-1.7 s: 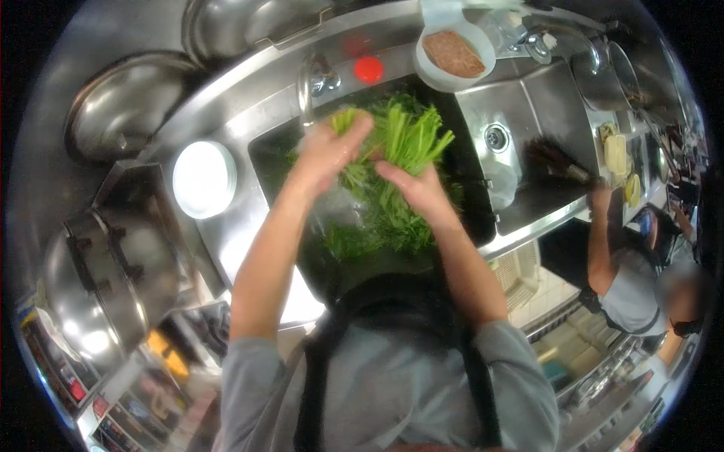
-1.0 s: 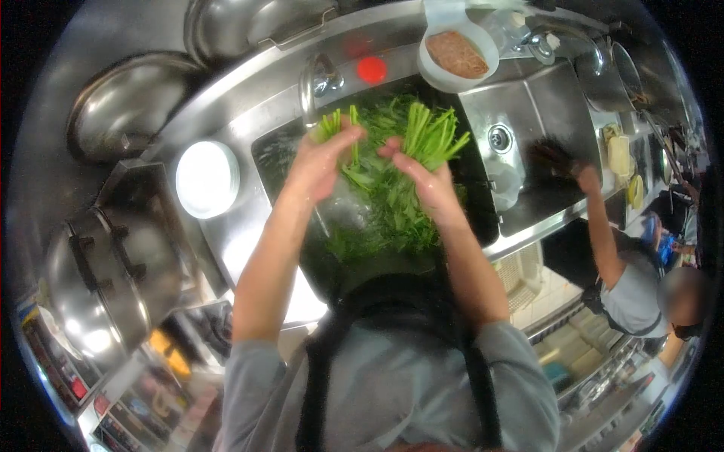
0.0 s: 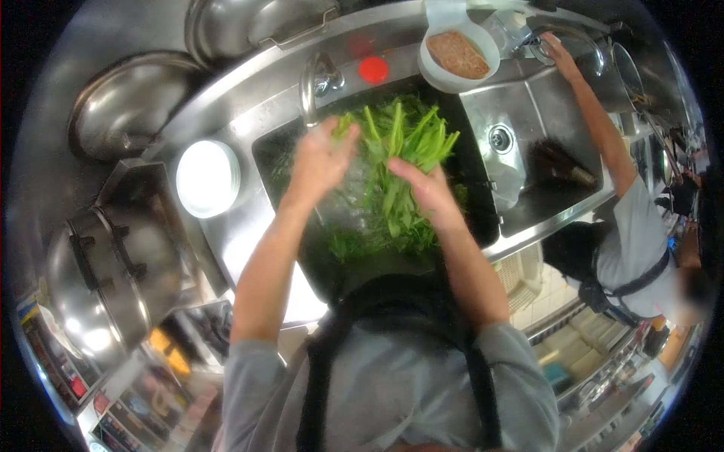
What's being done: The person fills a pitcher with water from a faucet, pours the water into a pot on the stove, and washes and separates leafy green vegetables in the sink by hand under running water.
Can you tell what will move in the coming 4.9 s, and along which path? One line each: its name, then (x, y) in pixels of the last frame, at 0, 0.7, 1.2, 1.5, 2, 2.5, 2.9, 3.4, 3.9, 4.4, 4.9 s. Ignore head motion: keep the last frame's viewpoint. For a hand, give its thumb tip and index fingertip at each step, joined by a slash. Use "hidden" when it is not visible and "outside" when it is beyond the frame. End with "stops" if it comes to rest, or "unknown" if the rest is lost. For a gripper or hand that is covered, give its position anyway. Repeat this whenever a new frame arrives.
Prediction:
bunch of leafy green stems: (344, 133) (337, 139) (349, 149) (340, 156) (345, 137) (346, 140) (361, 137) (352, 132) (348, 136) (341, 134) (334, 132)
bunch of leafy green stems: (409, 154) (404, 152) (416, 159) (436, 165) (414, 148) (450, 152) (432, 142) (418, 145) (412, 145) stops
left hand: (351, 131)/(339, 131) (358, 125)/(359, 125) (363, 135)/(353, 132) (324, 118)/(333, 121) (360, 124)/(352, 119) (346, 114)/(349, 113) (381, 127)/(376, 131) (373, 123)/(371, 120) (365, 132)/(359, 124) (354, 122)/(352, 117) (345, 119)/(349, 122)
right hand: (392, 163)/(391, 146) (384, 165)/(385, 145) (395, 161)/(394, 141) (435, 151)/(423, 142) (375, 159)/(384, 139) (423, 147)/(434, 132) (396, 150)/(404, 133) (383, 155)/(390, 139) (373, 166)/(375, 145) (371, 164)/(376, 146) (373, 155)/(378, 144)

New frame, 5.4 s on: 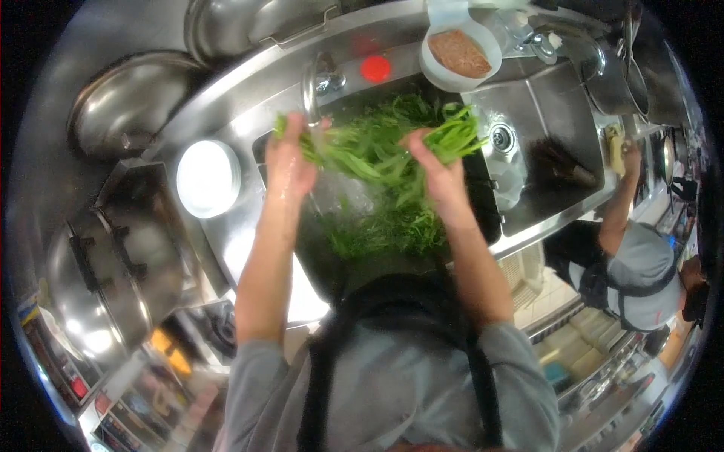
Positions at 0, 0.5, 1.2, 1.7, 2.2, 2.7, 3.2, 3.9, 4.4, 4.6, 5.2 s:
bunch of leafy green stems: (324, 147) (352, 143) (343, 152) (346, 136) (311, 137) (352, 153) (357, 149) (335, 150) (340, 149) (341, 149) (345, 142)
bunch of leafy green stems: (441, 145) (405, 148) (395, 151) (388, 158) (449, 152) (413, 154) (405, 143) (410, 149) (405, 154) (404, 155) (389, 153)
left hand: (297, 111)/(307, 114) (378, 141)/(375, 127) (366, 145)/(364, 143) (364, 122)/(365, 125) (293, 108)/(301, 110) (365, 117)/(370, 121) (376, 142)/(364, 134) (346, 126)/(347, 124) (348, 125)/(352, 120) (351, 129)/(353, 124) (375, 148)/(365, 143)
right hand: (414, 141)/(412, 134) (372, 173)/(372, 150) (366, 179)/(365, 160) (366, 187)/(363, 166) (418, 156)/(411, 143) (384, 176)/(382, 158) (379, 163)/(377, 140) (371, 165)/(373, 151) (374, 176)/(380, 162) (374, 179)/(378, 162) (366, 187)/(364, 169)

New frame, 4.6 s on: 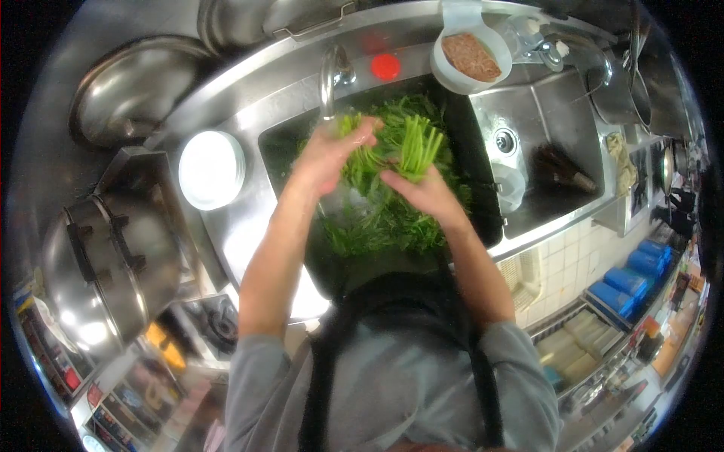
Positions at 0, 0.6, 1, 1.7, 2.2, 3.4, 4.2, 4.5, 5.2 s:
bunch of leafy green stems: (353, 145) (358, 138) (328, 137) (313, 129) (328, 150) (350, 129) (345, 140) (343, 143) (353, 141)
bunch of leafy green stems: (415, 154) (402, 150) (402, 144) (400, 157) (385, 150) (402, 140) (398, 145) (398, 148) (410, 145)
left hand: (365, 125)/(366, 120) (388, 145)/(377, 140) (347, 117)/(344, 118) (328, 114)/(326, 106) (348, 130)/(350, 130) (368, 123)/(365, 115) (366, 133)/(363, 125) (362, 134)/(357, 126) (381, 142)/(375, 133)
right hand: (385, 176)/(389, 160) (378, 184)/(375, 166) (381, 165)/(376, 150) (388, 176)/(379, 171) (368, 178)/(361, 159) (386, 154)/(383, 142) (376, 163)/(372, 149) (374, 166)/(370, 152) (381, 158)/(380, 146)

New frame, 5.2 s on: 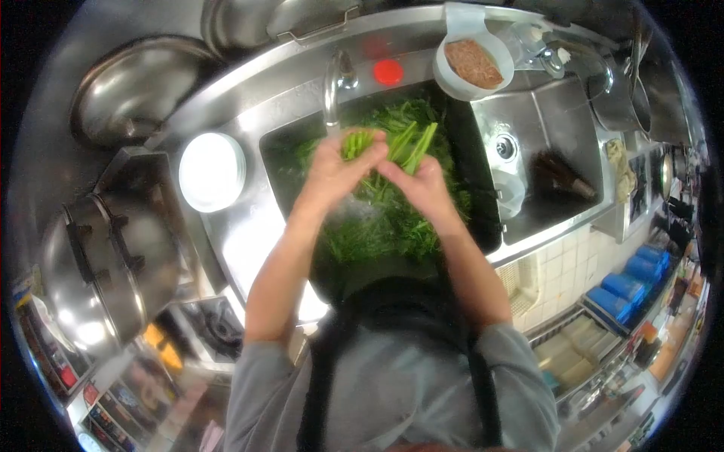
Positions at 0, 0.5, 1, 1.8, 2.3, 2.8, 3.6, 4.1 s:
bunch of leafy green stems: (355, 147) (315, 144) (312, 150) (315, 146) (352, 179) (353, 189) (334, 179) (342, 170)
bunch of leafy green stems: (412, 151) (430, 146) (417, 163) (450, 173) (450, 169) (461, 168) (444, 160) (410, 154)
left hand: (383, 149)/(377, 140) (313, 115)/(317, 113) (294, 112)/(303, 111) (335, 145)/(333, 135) (382, 183)/(387, 154) (358, 151)/(358, 148) (339, 151)/(336, 146) (361, 174)/(357, 157)
right hand: (383, 165)/(381, 153) (402, 155)/(400, 150) (392, 178)/(391, 173) (433, 171)/(429, 189) (438, 173)/(434, 192) (441, 159)/(432, 172) (416, 165)/(414, 162) (382, 167)/(379, 162)

